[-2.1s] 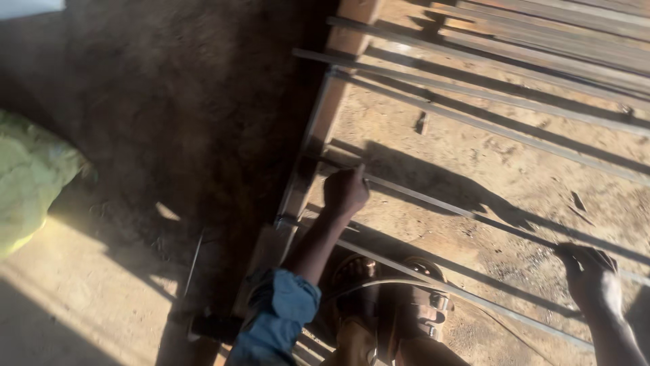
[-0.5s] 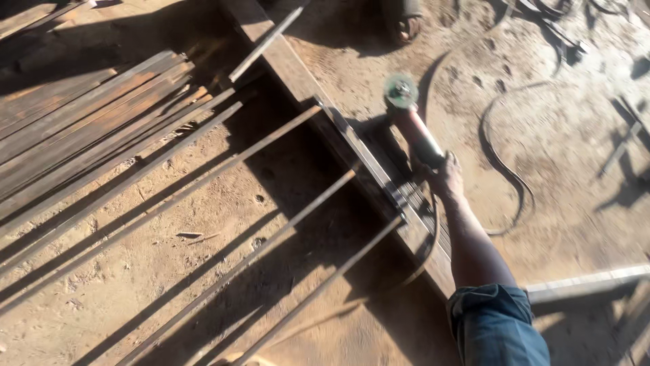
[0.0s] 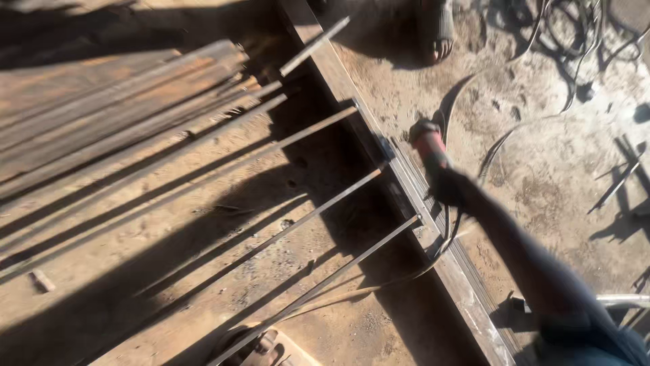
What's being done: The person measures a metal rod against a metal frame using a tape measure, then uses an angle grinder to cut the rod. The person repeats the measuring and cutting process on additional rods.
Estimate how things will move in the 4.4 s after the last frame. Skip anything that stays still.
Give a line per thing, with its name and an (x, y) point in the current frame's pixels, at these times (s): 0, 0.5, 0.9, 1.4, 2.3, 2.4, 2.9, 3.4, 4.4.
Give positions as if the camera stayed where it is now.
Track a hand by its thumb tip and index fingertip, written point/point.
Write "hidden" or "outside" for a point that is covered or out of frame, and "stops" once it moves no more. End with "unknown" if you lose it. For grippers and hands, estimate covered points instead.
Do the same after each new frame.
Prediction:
red angle grinder: (433, 156) outside outside outside outside outside outside stops
thin square metal rod: (211, 282) (211, 282) (211, 282) (211, 282) (212, 294) (213, 295) (196, 307) stops
right hand: (437, 162)/(427, 174) outside outside outside outside outside outside outside outside

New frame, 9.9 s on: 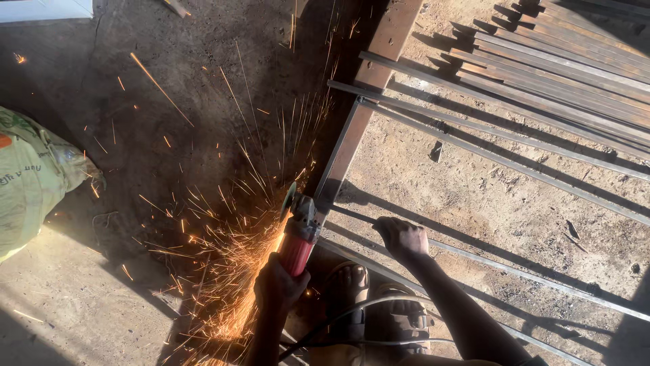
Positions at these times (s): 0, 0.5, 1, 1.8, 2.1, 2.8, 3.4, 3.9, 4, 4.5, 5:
red angle grinder: (297, 248) (296, 250) (295, 250) (294, 255) (296, 248) (294, 250) (296, 247) (294, 253) (292, 254) (285, 248) (278, 229)
thin square metal rod: (471, 258) (472, 258) (471, 257) (467, 256) (469, 257) (470, 256) (472, 257) (470, 257) (470, 256) (469, 257) (462, 249)
left hand: (307, 271)/(283, 263) (306, 273)/(282, 261) (306, 274)/(281, 262) (306, 278)/(282, 265) (305, 272)/(282, 261) (304, 274)/(280, 264) (307, 270)/(282, 261) (304, 277)/(281, 263) (301, 278)/(279, 265) (290, 276)/(269, 258) (300, 249)/(292, 247)
right hand: (369, 220)/(370, 218) (369, 222)/(371, 217) (370, 222)/(370, 218) (368, 219)/(368, 219) (370, 222)/(369, 220) (368, 222)/(371, 217) (369, 221)/(370, 218) (367, 219)/(367, 216) (366, 219)/(367, 216) (369, 221)/(369, 219) (312, 318)/(310, 298)

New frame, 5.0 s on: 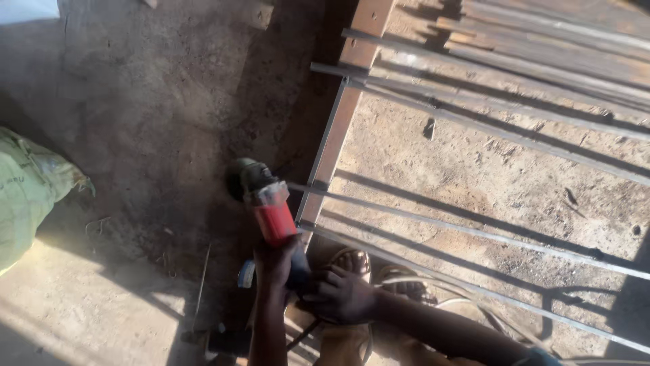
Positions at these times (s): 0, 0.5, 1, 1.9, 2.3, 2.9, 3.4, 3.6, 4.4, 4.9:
red angle grinder: (274, 221) (285, 223) (474, 239) outside outside outside outside stops
thin square metal rod: (467, 230) (467, 230) (467, 230) (467, 230) (467, 230) (467, 230) (467, 230) (474, 233) (495, 232) (506, 224)
left hand: (298, 239)/(291, 238) (309, 246)/(298, 243) (410, 271)/(411, 221) (382, 348)/(383, 336) (384, 348)/(381, 338) (330, 264)/(322, 245) (328, 223)/(322, 196) (337, 190)/(337, 163) (352, 179)/(355, 168) (387, 178)/(390, 175)
right hand: (316, 307)/(313, 287) (313, 310)/(313, 283) (426, 241)/(415, 220) outside outside outside outside (472, 277)/(491, 252) (512, 245)/(498, 229) (522, 225)/(521, 218)

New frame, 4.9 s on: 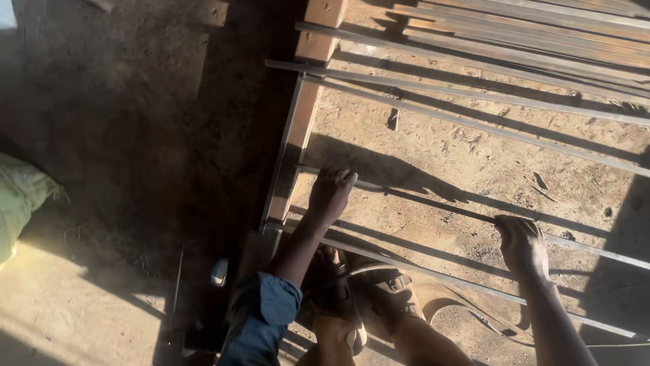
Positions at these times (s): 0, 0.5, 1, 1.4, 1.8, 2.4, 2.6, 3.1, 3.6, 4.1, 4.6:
red angle grinder: outside outside outside outside outside outside outside outside outside (559, 355) (302, 222)
thin square metal rod: (457, 91) (457, 91) (457, 91) (447, 100) (447, 178) (439, 248) (440, 250) (471, 249) (448, 243) (454, 251) (454, 251)
left hand: (354, 171)/(358, 168) (353, 175)/(361, 168) (352, 142)/(351, 135) (344, 81)/(342, 81) (335, 182)/(319, 177) (334, 211)/(330, 199) (333, 213)/(329, 199) (344, 212)/(342, 199) (338, 215)/(335, 196) (400, 265)/(401, 251) (324, 251)/(333, 213)
right hand: (491, 212)/(490, 205) (489, 214)/(489, 205) (487, 210)/(493, 201) (455, 201)/(461, 188) (454, 186)/(465, 171) (462, 250)/(466, 243) (471, 251)/(472, 244) outside outside outside/(512, 348) (334, 272)/(303, 230)

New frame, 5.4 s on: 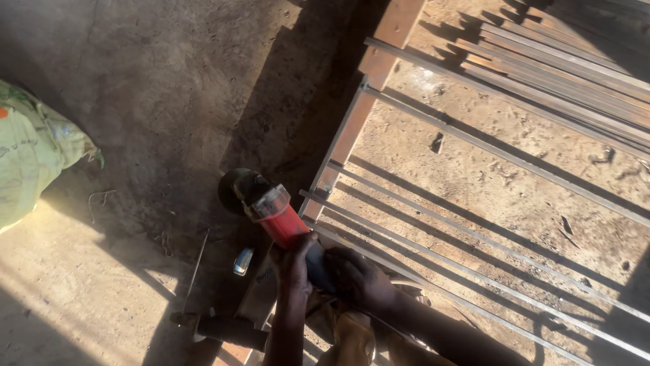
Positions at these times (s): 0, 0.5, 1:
red angle grinder: (283, 226) (282, 227) (293, 261)
left hand: (312, 235)/(303, 228) (311, 244)/(296, 239) (301, 285)/(285, 277)
right hand: (325, 300)/(325, 253) (339, 283)/(331, 259) (375, 226)/(373, 219)

